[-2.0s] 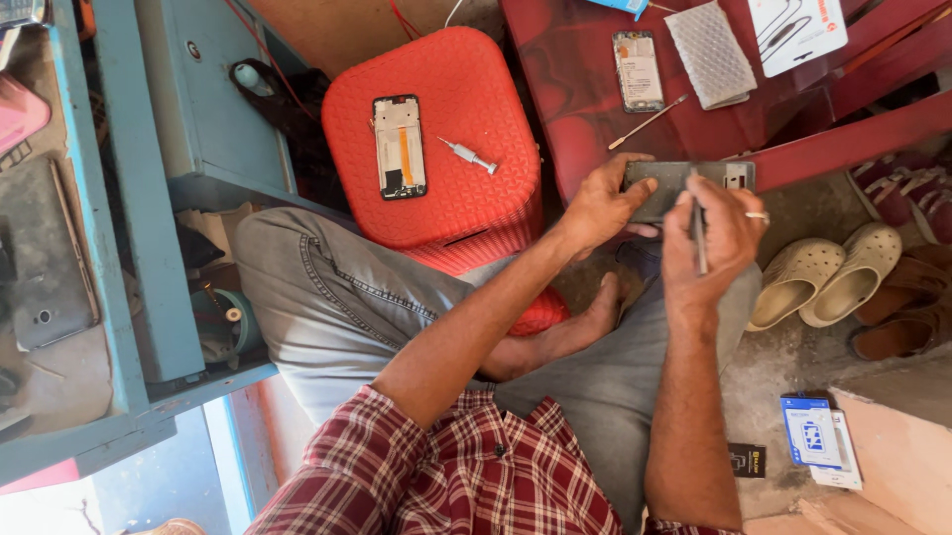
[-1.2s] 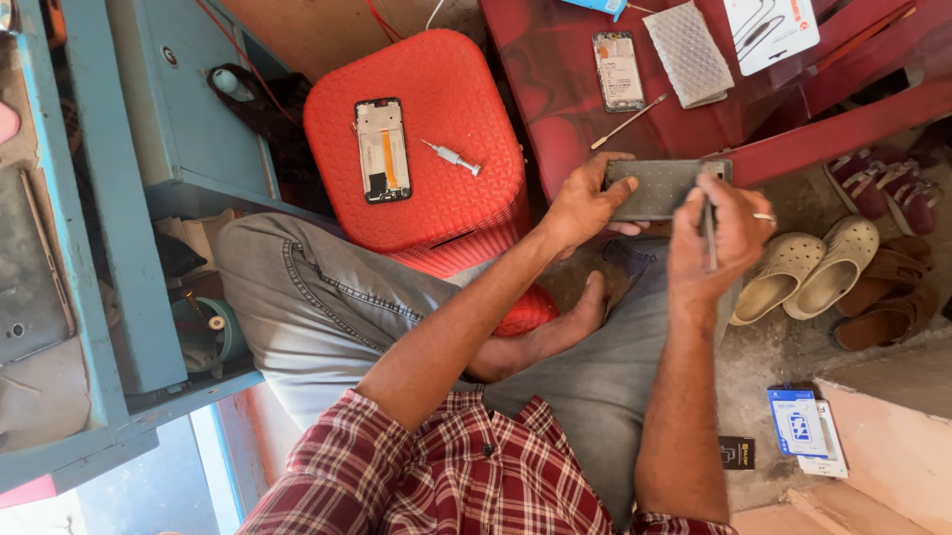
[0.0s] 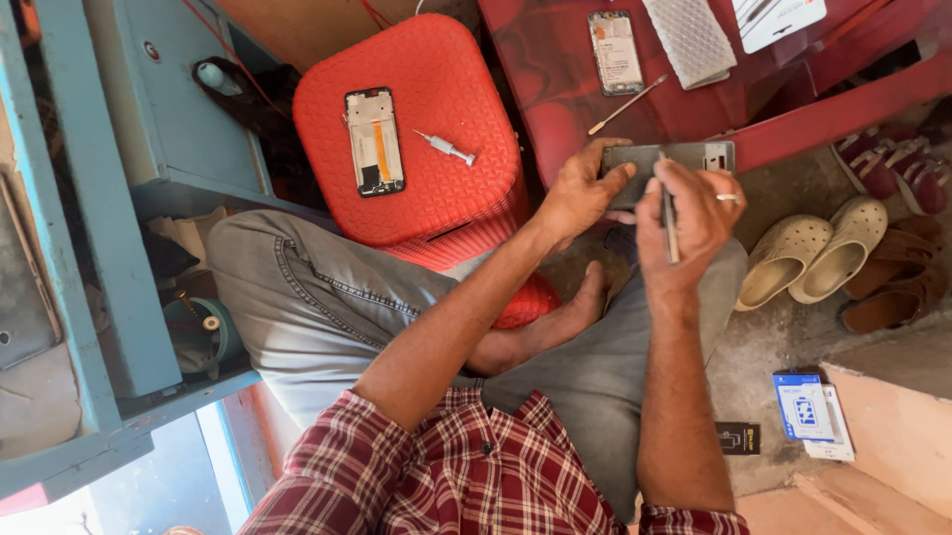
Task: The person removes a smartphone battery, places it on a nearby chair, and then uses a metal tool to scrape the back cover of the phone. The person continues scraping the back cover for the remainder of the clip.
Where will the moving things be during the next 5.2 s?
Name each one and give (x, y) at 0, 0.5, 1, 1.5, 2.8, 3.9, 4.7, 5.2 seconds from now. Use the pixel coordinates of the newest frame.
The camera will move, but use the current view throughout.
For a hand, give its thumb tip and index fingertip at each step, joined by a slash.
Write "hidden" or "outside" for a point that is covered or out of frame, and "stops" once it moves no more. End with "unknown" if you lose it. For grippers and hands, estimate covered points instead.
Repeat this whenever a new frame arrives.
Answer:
flat metal scraping tool: (668, 211) (681, 209) (660, 212) (720, 210) (714, 211) (708, 208) (693, 209) (703, 211)
right hand: (660, 185)/(667, 168) (660, 177)/(666, 159) (654, 189)/(660, 172) (711, 186)/(722, 160) (703, 182)/(710, 160) (700, 182)/(710, 164) (686, 182)/(697, 165) (691, 177)/(701, 160)

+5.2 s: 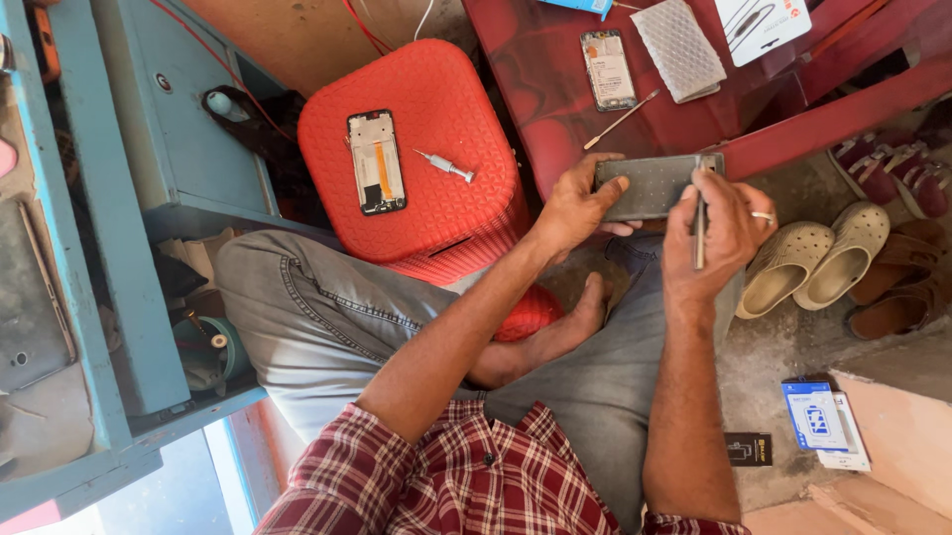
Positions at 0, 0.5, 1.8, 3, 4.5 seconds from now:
gray phone back cover: (659, 187) (660, 186) (655, 187) (616, 189) (417, 217)
flat metal scraping tool: (699, 218) (698, 219) (754, 221) (711, 170) (454, 146)
left hand: (623, 179)/(624, 159) (623, 179)/(625, 161) (617, 191)/(619, 174) (737, 445)/(740, 298) (420, 209)/(429, 192)
right hand: (686, 186)/(695, 169) (684, 191)/(693, 174) (723, 192)/(754, 177) (676, 150)/(687, 136) (465, 164)/(479, 162)

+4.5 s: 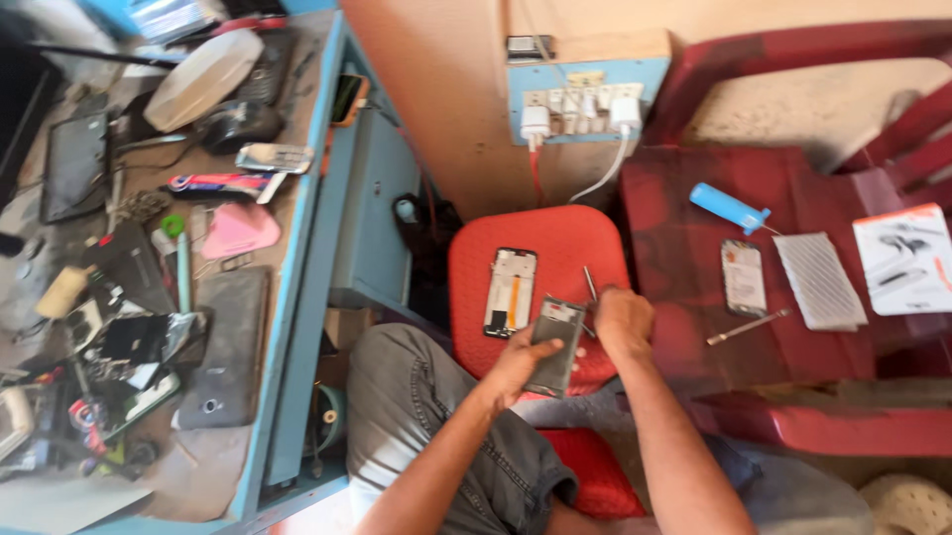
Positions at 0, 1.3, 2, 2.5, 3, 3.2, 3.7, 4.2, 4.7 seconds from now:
gray phone back cover: (553, 346) (586, 334) (603, 336) (601, 344) (600, 342) (602, 338) (592, 331) stops
flat metal scraping tool: (591, 285) (546, 284) stops
bunch of phone parts with circuit board and display panel: (131, 315) (131, 315) (131, 315) (142, 325) (141, 319) (146, 318) (167, 299) (157, 266) (165, 315)
left hand: (561, 341)/(570, 326) (590, 346)/(597, 338) (606, 346)/(615, 331) (603, 351)/(615, 335) (604, 348)/(614, 335) (605, 350)/(615, 336) (595, 349)/(596, 346) (600, 350)/(601, 352) (603, 352)/(604, 356)
right hand: (594, 302)/(606, 303) (158, 320)/(171, 306) (136, 344)/(142, 275) (151, 356)/(179, 283) (153, 341)/(188, 302) (159, 335)/(194, 298) (178, 309)/(194, 300) (171, 262)/(189, 259) (178, 311)/(193, 299)

